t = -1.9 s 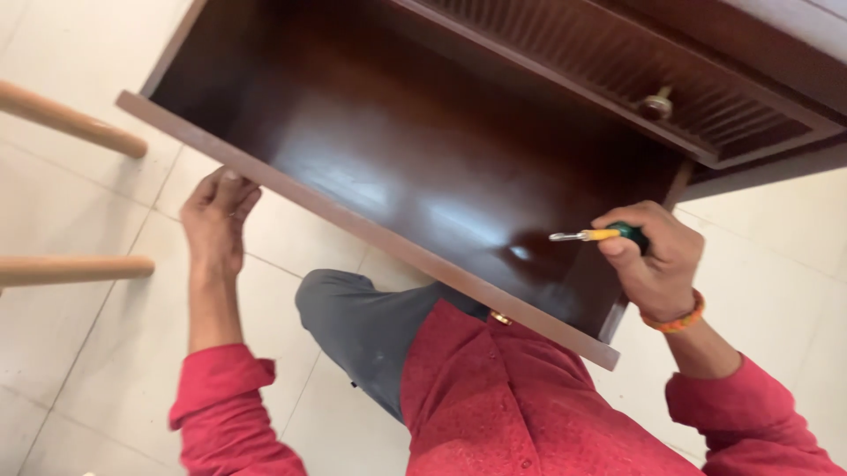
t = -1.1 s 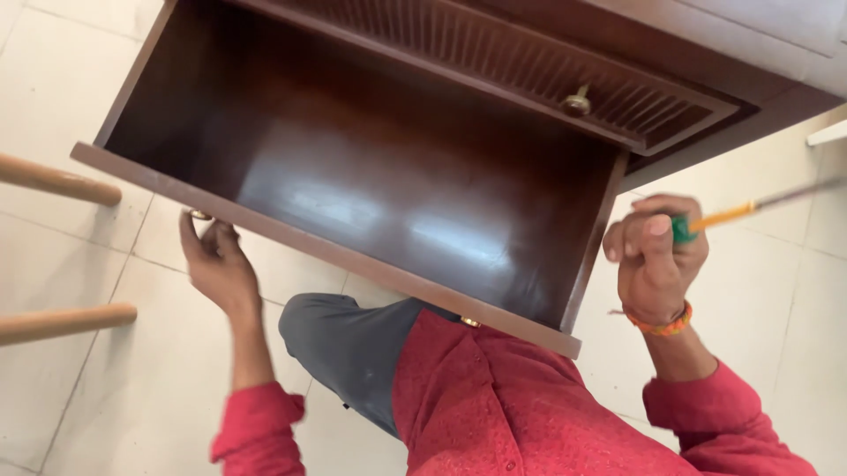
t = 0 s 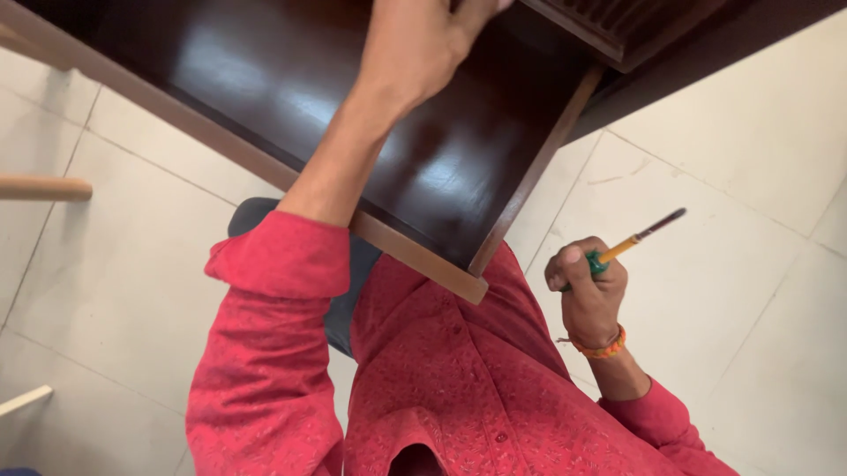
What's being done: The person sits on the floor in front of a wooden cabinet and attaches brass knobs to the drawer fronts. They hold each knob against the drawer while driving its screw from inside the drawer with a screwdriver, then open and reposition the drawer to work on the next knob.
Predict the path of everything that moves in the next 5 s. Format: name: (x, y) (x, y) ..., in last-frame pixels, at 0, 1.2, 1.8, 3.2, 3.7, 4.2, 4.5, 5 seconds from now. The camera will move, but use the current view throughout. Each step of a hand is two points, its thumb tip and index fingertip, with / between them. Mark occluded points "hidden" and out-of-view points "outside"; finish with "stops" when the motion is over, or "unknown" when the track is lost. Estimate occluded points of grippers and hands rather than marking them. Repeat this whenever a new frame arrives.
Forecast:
green and yellow screwdriver: (619, 247) (647, 268) (531, 162) (487, 291) (554, 132) (549, 188) (539, 276) (544, 281)
dark wooden drawer: (304, 99) (385, 49) (380, 38) (421, 115) (425, 27) (422, 37) stops
dark wooden drawer: hidden (400, 78) (400, 78) (400, 78) (400, 78) (400, 78) (402, 101) (412, 93)
brass knob: (148, 74) (148, 74) hidden (211, 85) (228, 6) outside stops
left hand: outside (379, 56)/(321, 0) outside (219, 92)/(214, 77) outside (337, 47)/(336, 42) (387, 58)/(405, 70) (393, 58)/(397, 61)
right hand: (572, 251)/(565, 264) (621, 261)/(606, 253) (516, 146)/(531, 108) (483, 275)/(481, 255) (541, 124)/(550, 105) (529, 164)/(552, 139) (522, 259)/(527, 247) (526, 268)/(526, 261)

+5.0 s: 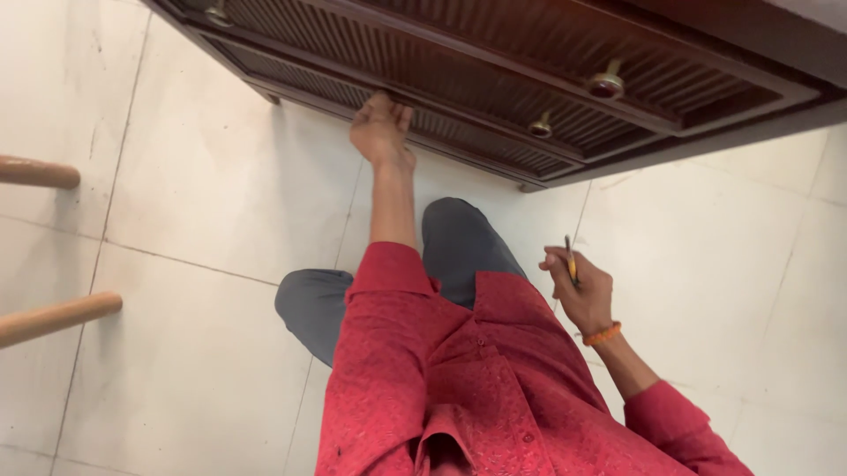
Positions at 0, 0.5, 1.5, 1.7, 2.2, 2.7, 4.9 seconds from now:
green and yellow screwdriver: (572, 266) (598, 211) (592, 206) (592, 206) (664, 220) (647, 238) (566, 247)
dark wooden drawer: (404, 122) (418, 125) (477, 150) (476, 151) (481, 135) (485, 149) (433, 156)
left hand: (381, 93)/(385, 96) (378, 102)/(386, 96) (389, 91)/(403, 94) (390, 96)/(399, 91) (300, 43)/(276, 41) (289, 55)/(284, 61) unknown
right hand: (551, 257)/(549, 251) (601, 193)/(599, 182) (610, 196)/(613, 189) (614, 194)/(615, 191) (693, 205)/(675, 198) (674, 224)/(662, 219) (555, 246)/(553, 233)

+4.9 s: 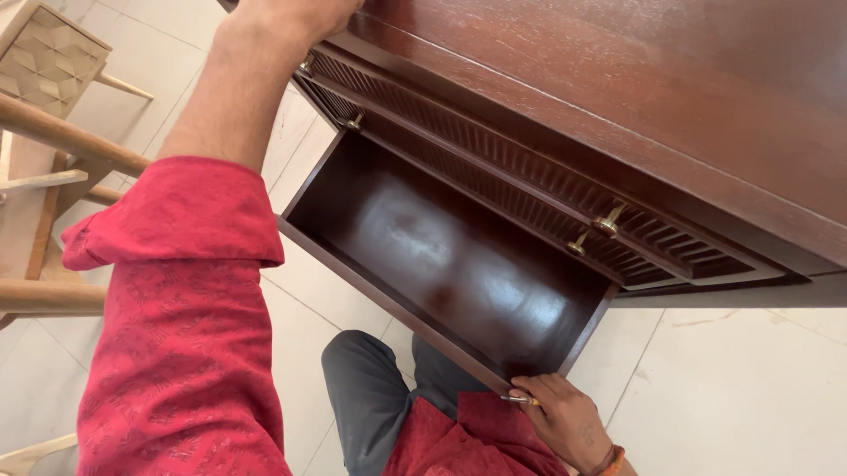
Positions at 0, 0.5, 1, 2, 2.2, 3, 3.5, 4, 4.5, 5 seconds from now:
green and yellow screwdriver: (527, 401) (524, 399) (523, 395) (393, 300) (381, 272) (318, 215) (316, 218) (326, 223) (381, 260) (460, 276)
dark wooden drawer: (450, 258) (442, 258) (444, 261) (427, 233) stops
right hand: (516, 397)/(518, 382) (514, 395)/(515, 377) (518, 395)/(512, 378) (377, 321)/(371, 312) (356, 282)/(356, 279) (307, 227)/(311, 230) (309, 226)/(312, 227) (325, 230)/(308, 224) (361, 276)/(349, 261) (446, 283)/(442, 278)

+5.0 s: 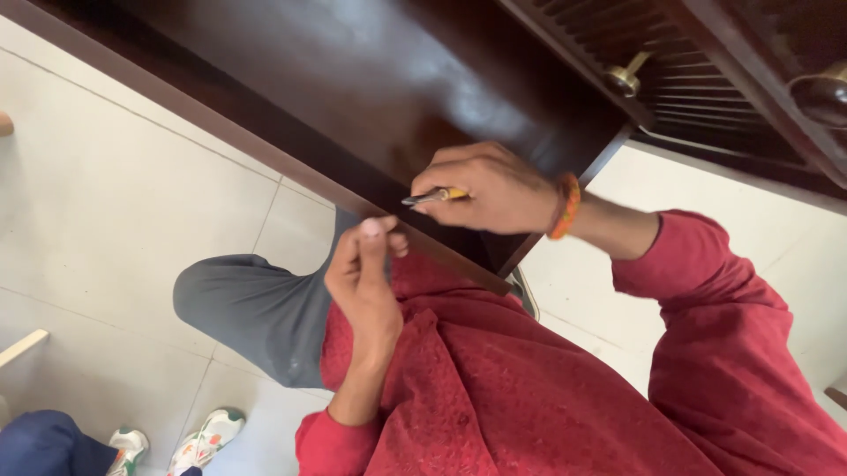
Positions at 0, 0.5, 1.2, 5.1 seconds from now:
left hand: (376, 228)/(395, 227) (433, 247)/(438, 239) (431, 234)/(437, 230) unknown
right hand: (429, 204)/(422, 193) (447, 204)/(447, 201) (444, 208)/(430, 194) unknown

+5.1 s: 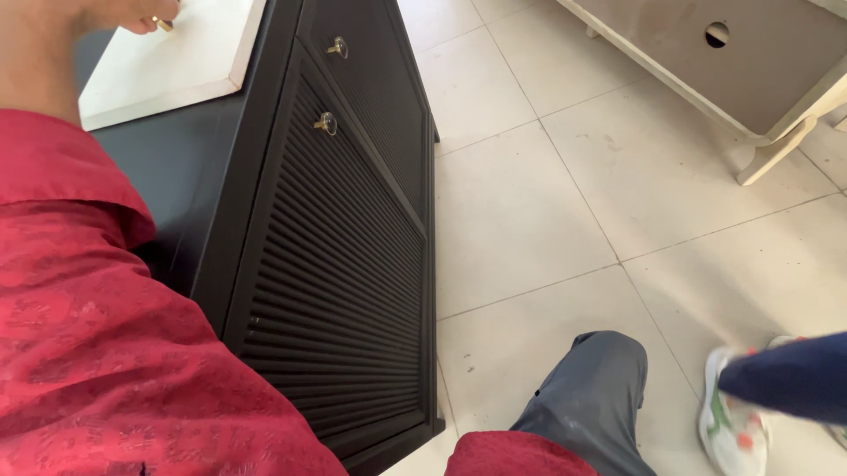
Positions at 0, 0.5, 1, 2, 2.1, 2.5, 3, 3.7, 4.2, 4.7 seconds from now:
brass knob: hidden hidden (647, 201) outside outside outside outside outside outside outside

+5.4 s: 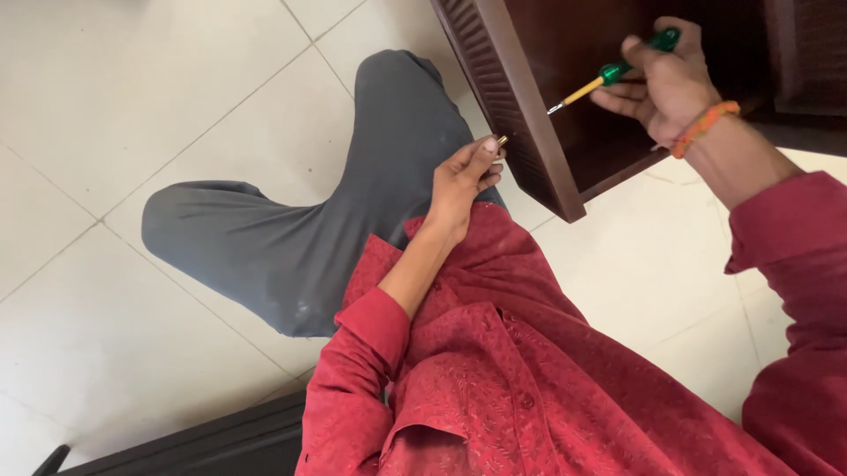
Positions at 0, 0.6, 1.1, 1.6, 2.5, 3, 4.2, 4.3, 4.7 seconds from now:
left hand: (489, 143)/(499, 140) (489, 147)/(497, 140) (486, 147)/(494, 138) (484, 143)/(487, 131) (491, 148)/(492, 135) (489, 143)/(482, 125) stops
right hand: (630, 51)/(661, 21) (620, 55)/(643, 46) (613, 54)/(641, 43) (615, 52)/(646, 45) (620, 51)/(653, 37) (619, 49)/(658, 30) stops

